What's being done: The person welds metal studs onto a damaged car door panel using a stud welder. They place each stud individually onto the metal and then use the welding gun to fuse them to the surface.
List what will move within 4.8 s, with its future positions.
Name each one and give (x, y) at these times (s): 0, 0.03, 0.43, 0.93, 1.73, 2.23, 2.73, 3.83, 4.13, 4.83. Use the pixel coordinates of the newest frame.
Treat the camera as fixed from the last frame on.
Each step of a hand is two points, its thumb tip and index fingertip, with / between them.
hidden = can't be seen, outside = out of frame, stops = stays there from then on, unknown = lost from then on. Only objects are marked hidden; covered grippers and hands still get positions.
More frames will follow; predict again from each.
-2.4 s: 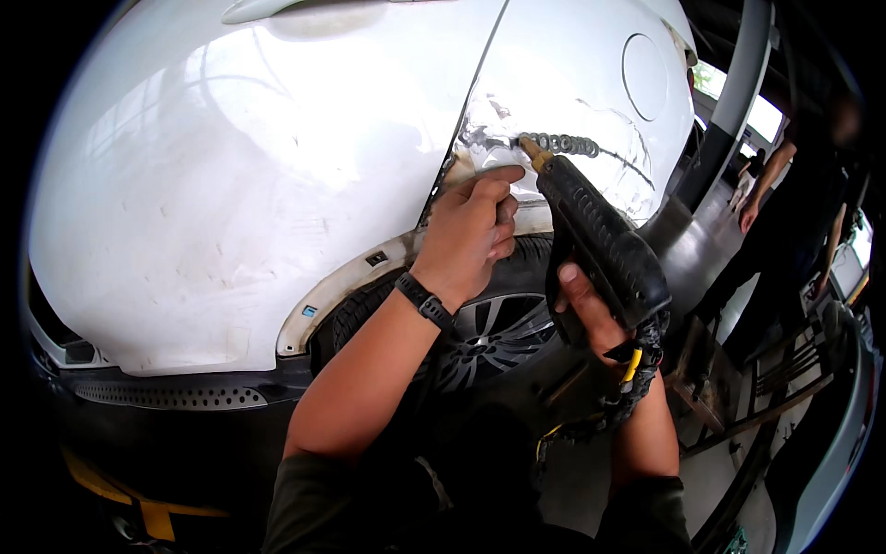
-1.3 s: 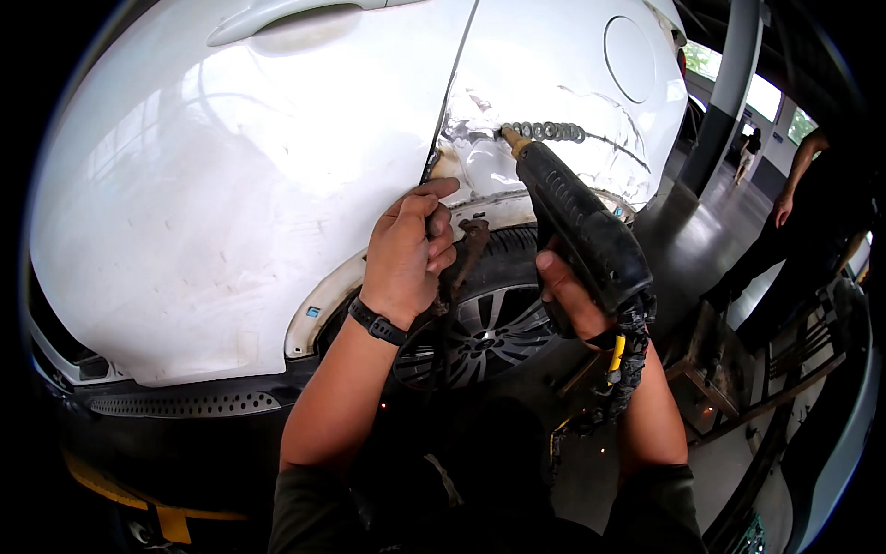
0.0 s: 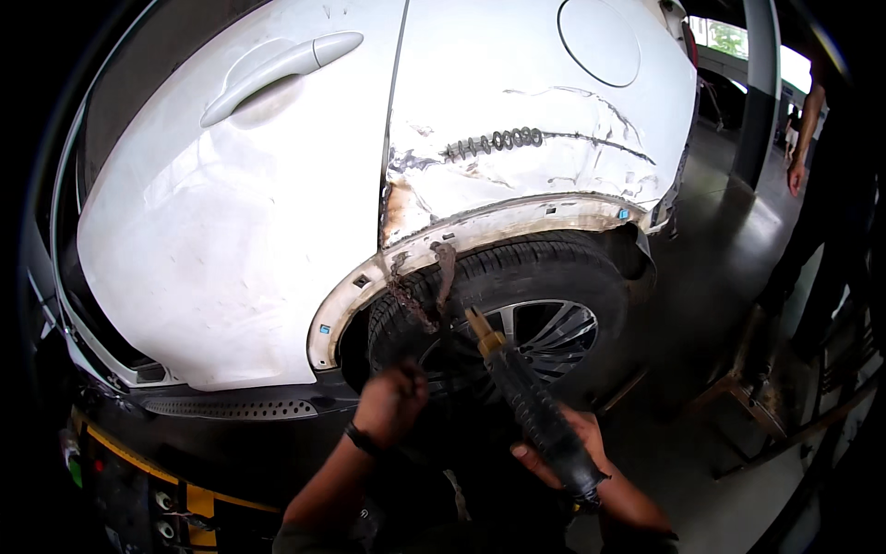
black stud welding gun with brass tip: (533, 404) (538, 407) (550, 405) (547, 401) (529, 415) (531, 419) (545, 392) (517, 247) (526, 246) (518, 231)
metal ring washer stud: hidden hidden hidden (438, 300) (419, 310) (422, 316) (415, 271) (454, 154) stops
left hand: (419, 380)/(428, 373) (421, 395)/(427, 389) (435, 415)/(443, 413) (434, 298)/(451, 312) (410, 316)/(432, 320) (410, 317)/(427, 328) (418, 287)/(433, 295) (440, 184)/(454, 174) (440, 181)/(458, 170) (434, 179)/(464, 168)
right hand: (514, 449)/(524, 416) (516, 450)/(526, 419) (531, 450)/(537, 419) (525, 464)/(517, 431) (503, 469)/(499, 436) (505, 470)/(499, 436) (517, 453)/(504, 417) (481, 289)/(491, 276) (488, 286)/(495, 272) (483, 269)/(498, 251)

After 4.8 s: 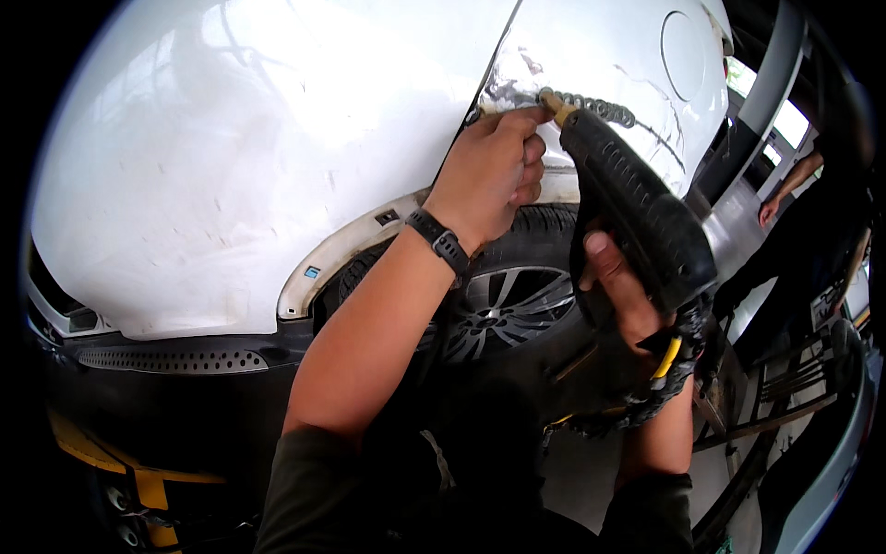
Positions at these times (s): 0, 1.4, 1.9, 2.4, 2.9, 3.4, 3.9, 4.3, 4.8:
black stud welding gun with brass tip: (631, 211) (631, 314) (566, 374) (590, 373) (587, 367) (612, 261) (592, 226) (580, 222) (574, 220)
metal ring washer stud: hidden hidden hidden (518, 260) (511, 246) (536, 123) (527, 100) stops
left hand: (529, 120)/(551, 120) (448, 362)/(452, 354) (426, 388)/(434, 385) (511, 249)/(530, 249) (501, 240)/(532, 238) (511, 132)/(512, 140) (505, 129)/(516, 121) stops
right hand: (586, 237)/(597, 222) (578, 356)/(589, 317) (543, 422)/(541, 385) (564, 434)/(558, 396) (557, 422)/(554, 387) (574, 304)/(568, 277) (552, 256)/(563, 230) (548, 255)/(561, 229) (543, 255)/(557, 233)

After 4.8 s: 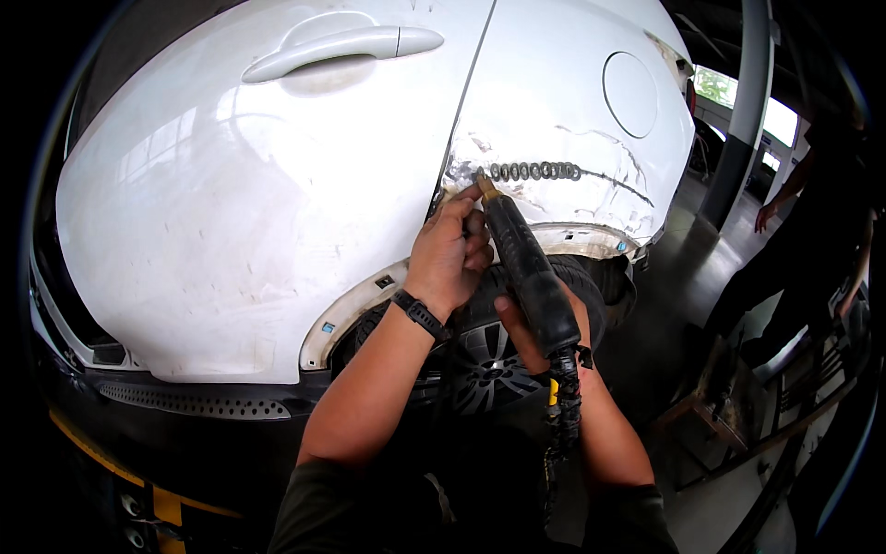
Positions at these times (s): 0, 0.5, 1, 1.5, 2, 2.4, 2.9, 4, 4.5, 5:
black stud welding gun with brass tip: (527, 270) (537, 270) (542, 268) (538, 267) (538, 266) (532, 269) (532, 268) (534, 269) (536, 279) (559, 387)
left hand: (467, 201)/(481, 192) (467, 202)/(484, 191) (462, 211)/(478, 196) (457, 211)/(474, 197) (455, 210)/(474, 196) (454, 213)/(475, 196) (454, 213)/(477, 196) (456, 211)/(478, 196) (455, 209)/(476, 202) (424, 437)/(421, 424)
right hand: (503, 302)/(514, 282) (510, 304)/(519, 280) (516, 306)/(521, 284) (513, 304)/(519, 283) (505, 300)/(515, 286) (500, 301)/(511, 283) (500, 299)/(512, 281) (503, 306)/(516, 270) (503, 317)/(522, 276) (536, 432)/(540, 401)

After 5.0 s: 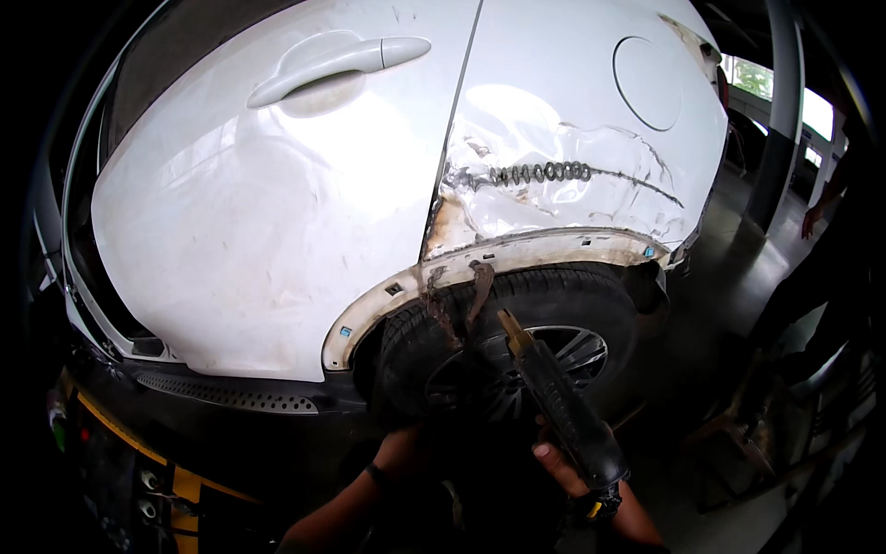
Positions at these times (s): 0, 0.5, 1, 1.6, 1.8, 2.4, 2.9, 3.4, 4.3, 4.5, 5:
black stud welding gun with brass tip: (563, 404) (551, 422) (542, 431) (520, 444) (525, 443) (530, 438) (530, 305) (527, 280) (546, 267) (545, 268) (540, 272)
metal ring washer stud: hidden hidden hidden (414, 352) (416, 342) (434, 338) (453, 202) (462, 181) stops
left hand: (437, 441)/(437, 428) (444, 468)/(446, 464) (434, 467)/(438, 459) (401, 344)/(415, 347) (404, 338)/(413, 344) (423, 341)/(431, 348) (444, 225)/(458, 228) (453, 220)/(474, 204) stops
right hand: (533, 450)/(543, 417) (523, 465)/(531, 432) (514, 477)/(523, 444) (495, 492)/(493, 461) (497, 495)/(495, 464) (499, 487)/(498, 455) (487, 349)/(498, 334) (491, 314)/(503, 295) (509, 309)/(524, 294) (508, 310)/(521, 293) (502, 314)/(518, 297)

